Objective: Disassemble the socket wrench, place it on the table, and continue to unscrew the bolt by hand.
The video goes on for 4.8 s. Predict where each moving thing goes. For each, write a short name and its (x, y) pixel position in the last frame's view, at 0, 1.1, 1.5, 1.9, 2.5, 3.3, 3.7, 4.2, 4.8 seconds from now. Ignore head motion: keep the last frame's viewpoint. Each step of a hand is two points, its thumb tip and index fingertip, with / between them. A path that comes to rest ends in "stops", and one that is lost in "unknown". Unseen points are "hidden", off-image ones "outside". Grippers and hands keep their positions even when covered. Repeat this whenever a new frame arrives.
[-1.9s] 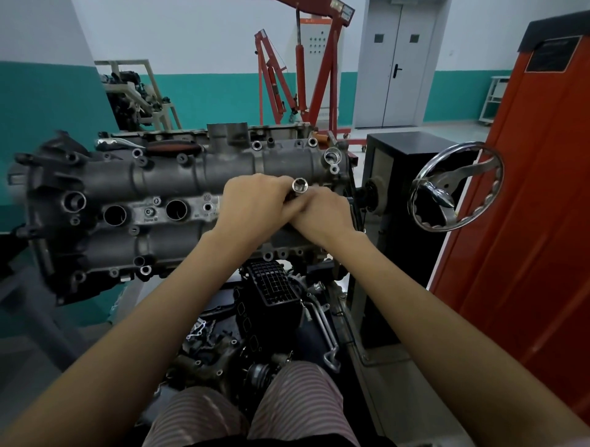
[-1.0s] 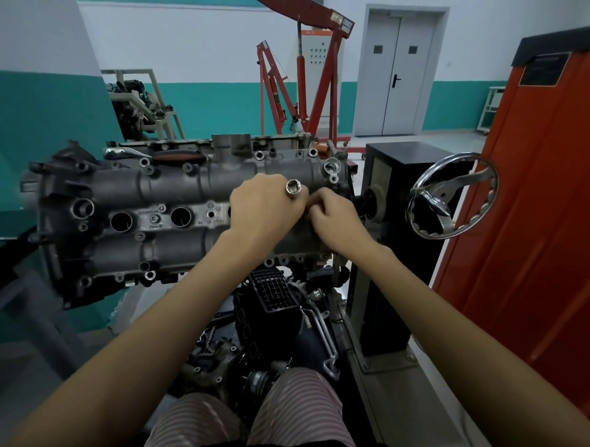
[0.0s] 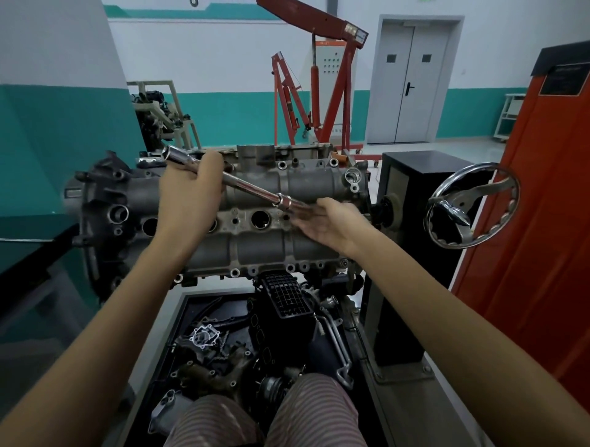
chrome extension bar with spark plug socket: (235, 182) (329, 169) (323, 197) (321, 188) (322, 203) (323, 204) (323, 204) (322, 208) (320, 196)
left hand: (218, 162)/(210, 189) (328, 159)/(313, 188) (318, 189)/(306, 212) (316, 182)/(304, 205) (317, 196)/(308, 220) (326, 197)/(311, 206) (327, 210)/(334, 186) (324, 212)/(326, 195) (323, 203)/(323, 188)
right hand: (313, 204)/(300, 210) (342, 206)/(331, 217) (340, 204)/(334, 221) (336, 204)/(335, 222) (333, 207)/(330, 215) (316, 211)/(321, 217) (309, 214)/(319, 200) (310, 210)/(318, 211) (305, 206)/(314, 201)

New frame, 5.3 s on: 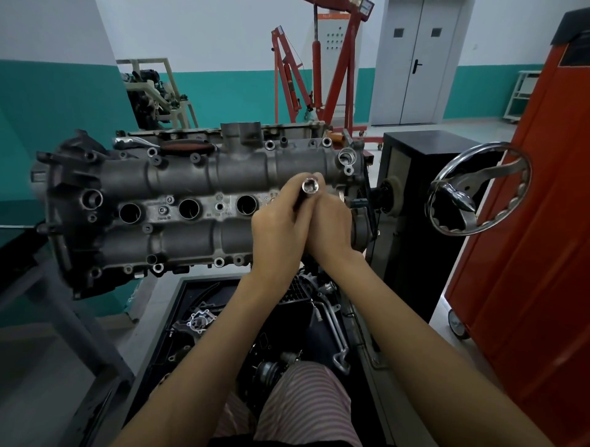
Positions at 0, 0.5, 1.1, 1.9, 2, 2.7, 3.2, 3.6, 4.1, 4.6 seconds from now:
chrome extension bar with spark plug socket: (310, 187) (310, 190) (312, 185) (309, 188) (310, 189) (304, 177) (235, 154) (197, 165) (168, 162) (176, 197)
spark plug with white insulator: hidden hidden hidden hidden hidden hidden (306, 201) (298, 200) (258, 165) (130, 206)
left hand: (313, 189)/(313, 173) (308, 198)/(316, 180) (318, 192)/(307, 189) (316, 193)/(302, 193) (321, 192)/(304, 185) (306, 170)/(286, 199) (225, 128)/(219, 165) (169, 149)/(160, 159) (145, 140)/(130, 150) (127, 136)/(135, 172)
right hand: (302, 193)/(305, 190) (298, 196)/(309, 192) (300, 197)/(314, 195) (295, 199)/(309, 194) (295, 194)/(310, 195) (332, 193)/(326, 184) (292, 203)/(293, 187) (284, 201)/(284, 184) (259, 183)/(258, 178) (146, 192)/(156, 206)

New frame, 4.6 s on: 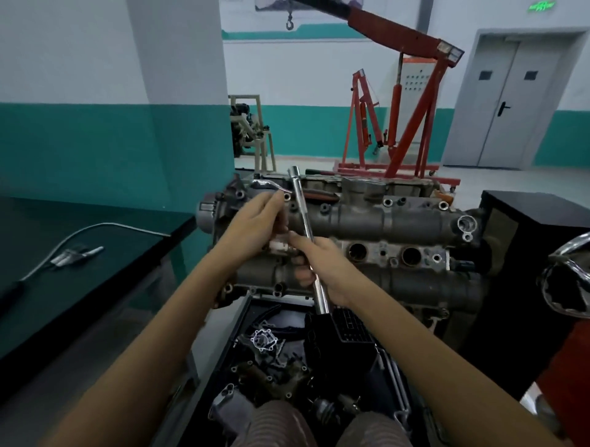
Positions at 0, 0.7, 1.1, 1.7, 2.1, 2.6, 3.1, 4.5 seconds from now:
chrome extension bar with spark plug socket: (309, 240) (146, 222) (109, 250) (101, 252) (93, 220) (163, 190) (210, 182) (220, 205)
spark plug with white insulator: (281, 245) (118, 218) (87, 253) stops
left hand: (285, 189)/(285, 217) (115, 202)/(125, 213) (80, 252)/(84, 258) (81, 224)/(99, 238) (65, 170)/(80, 178) (131, 140)/(143, 154) (171, 135)/(193, 151) (237, 174)/(239, 176)
right hand: (286, 233)/(293, 246) (131, 215)/(136, 230) (105, 256)/(102, 252) (96, 253)/(83, 252) (85, 213)/(84, 229) (158, 171)/(161, 194) (204, 162)/(209, 193) (274, 193)/(293, 191)

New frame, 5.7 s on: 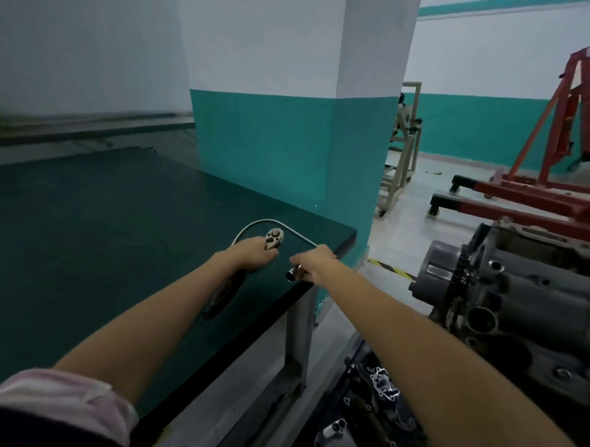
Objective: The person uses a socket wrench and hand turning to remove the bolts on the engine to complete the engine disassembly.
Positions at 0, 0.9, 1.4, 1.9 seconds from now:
chrome extension bar with spark plug socket: (299, 269) (275, 267) stops
ratchet wrench with red and black handle: (244, 270) (259, 272) (259, 262) (259, 263)
left hand: (274, 252)/(261, 261) (260, 267)/(259, 266) (254, 254)/(265, 259) (255, 260)/(262, 255)
right hand: (288, 263)/(298, 259) (273, 270)/(283, 262) (265, 273)/(265, 260) (269, 282)/(274, 264)

